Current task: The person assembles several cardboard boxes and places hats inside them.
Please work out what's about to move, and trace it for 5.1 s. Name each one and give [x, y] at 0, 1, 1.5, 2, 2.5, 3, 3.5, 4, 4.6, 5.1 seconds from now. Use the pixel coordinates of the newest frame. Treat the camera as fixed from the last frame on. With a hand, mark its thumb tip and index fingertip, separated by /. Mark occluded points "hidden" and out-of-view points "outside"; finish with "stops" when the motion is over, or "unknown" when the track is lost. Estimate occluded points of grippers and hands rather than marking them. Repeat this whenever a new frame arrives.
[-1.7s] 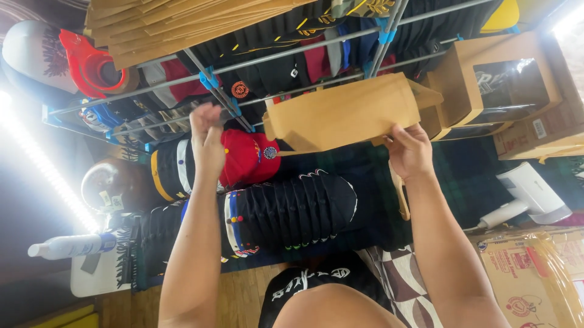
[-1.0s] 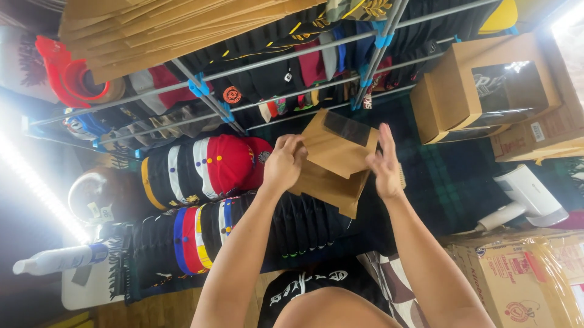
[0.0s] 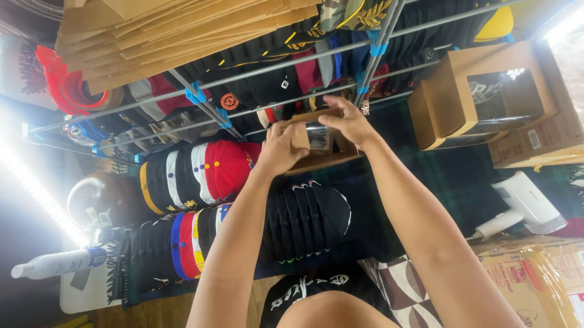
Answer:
brown cardboard box with clear window: [321, 142] [308, 141] [303, 149] [300, 146] [302, 148] [294, 155] [294, 153] stops
left hand: [309, 153]/[303, 123] [313, 171]/[306, 147] [318, 156]/[312, 145] [320, 160]/[305, 148] [309, 148]/[306, 144] [282, 162]/[268, 131] [292, 151]/[281, 146] [286, 155]/[275, 147] [285, 149]/[276, 133] [287, 148]/[279, 137]
right hand: [320, 119]/[325, 99] [347, 138]/[348, 122] [330, 151]/[329, 130] [318, 141]/[319, 123] [317, 138]/[329, 122] [301, 159]/[298, 151] [301, 166]/[303, 155] [313, 129]/[314, 121] [310, 138]/[315, 127] [311, 141]/[315, 128]

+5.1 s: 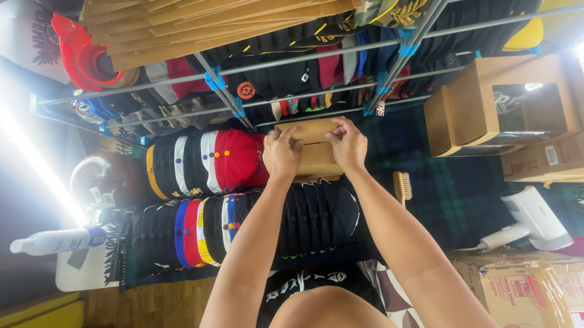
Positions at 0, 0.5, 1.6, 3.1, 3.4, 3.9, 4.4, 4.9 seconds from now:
brown cardboard box with clear window: [313, 148] [317, 149] [360, 145] [331, 133] [345, 141] [340, 132] [328, 128] [335, 131]
black cap with white HIPHOP lettering: [346, 211] [346, 211] [346, 211] [346, 211] [342, 214] [355, 223] [370, 133] [342, 136]
left hand: [301, 142]/[294, 130] [324, 176]/[310, 128] [310, 176]/[306, 161] [294, 136]/[295, 118] [312, 151]/[310, 150] [342, 150]/[305, 114] [347, 170]/[302, 116] [339, 169]/[303, 136]
right hand: [328, 137]/[332, 124] [346, 134]/[347, 127] [333, 170]/[352, 151] [366, 186]/[373, 187] [365, 213]/[373, 209] [397, 228]/[384, 223] [414, 159]/[407, 160] [382, 131]/[383, 138]

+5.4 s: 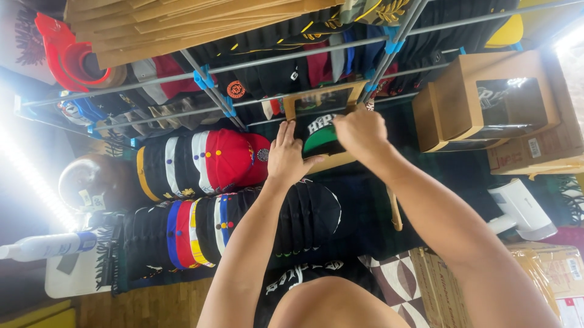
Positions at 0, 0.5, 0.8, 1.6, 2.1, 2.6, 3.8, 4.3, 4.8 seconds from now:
brown cardboard box with clear window: [323, 126] [326, 138] [333, 139] stops
left hand: [324, 160]/[300, 144] [305, 156]/[288, 135] [300, 142]/[299, 144] [302, 142]/[301, 124] [305, 153]/[301, 149] [303, 156]/[291, 131] [295, 157]/[302, 153] [308, 164]/[314, 157] [330, 161]/[333, 158]
right hand: [343, 126]/[345, 132] [352, 122]/[355, 124] [363, 141]/[362, 128] [357, 136]/[364, 128] [365, 142]/[368, 133] [363, 150]/[362, 139] [366, 153]/[364, 152] [361, 160]/[363, 158] [360, 157]/[364, 158]

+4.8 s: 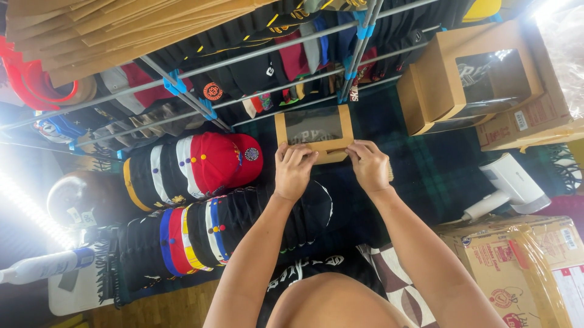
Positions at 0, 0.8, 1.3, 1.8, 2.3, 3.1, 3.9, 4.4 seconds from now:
brown cardboard box with clear window: [315, 133] [317, 135] [314, 137] [445, 116] [544, 59] [505, 55] stops
black cap with white HIPHOP lettering: [313, 132] [313, 132] [322, 131] [480, 111] [576, 51] hidden [519, 48] [519, 48]
left hand: [315, 155]/[317, 152] [321, 155]/[307, 137] [292, 153]/[277, 148] [399, 177]/[388, 142] [405, 178]/[413, 148] [269, 211]/[252, 186] [245, 209]/[231, 190] [252, 201]/[238, 187]
right hand: [345, 148]/[349, 149] [334, 158]/[352, 150] [344, 147]/[353, 140] [492, 153]/[489, 141] [533, 90]/outside [310, 194]/[326, 177] [244, 16]/outside outside

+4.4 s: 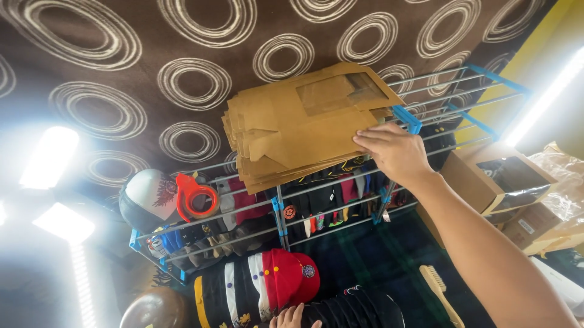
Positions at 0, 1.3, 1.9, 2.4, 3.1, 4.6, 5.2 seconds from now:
brown cardboard box with clear window: [315, 118] [382, 258] [378, 247] [376, 243] [377, 246] [362, 245] [357, 249]
left hand: [322, 314]/[302, 303] [343, 266]/[310, 239] [344, 249]/[325, 253] [342, 221]/[337, 236] [343, 243]/[350, 243] [375, 253]/[368, 243] [377, 255]/[362, 256]
right hand: [367, 146]/[357, 141] [436, 281]/[447, 278] [398, 251]/[413, 227] [399, 251]/[405, 241] [406, 237]/[395, 223] [396, 237]/[388, 220] [371, 248]/[368, 229]

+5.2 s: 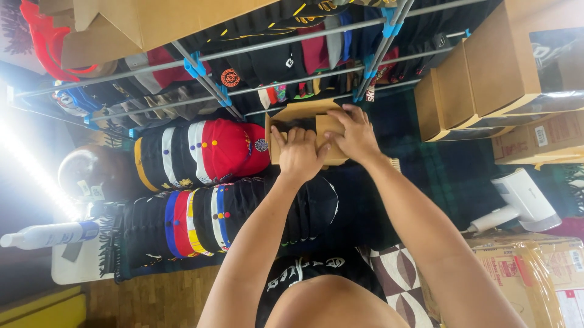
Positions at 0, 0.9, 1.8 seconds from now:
left hand: [329, 144]/[311, 142] [257, 133]/[259, 120] [298, 127]/[285, 118]
right hand: [326, 134]/[329, 112] [325, 130]/[319, 110] [307, 142]/[311, 138]

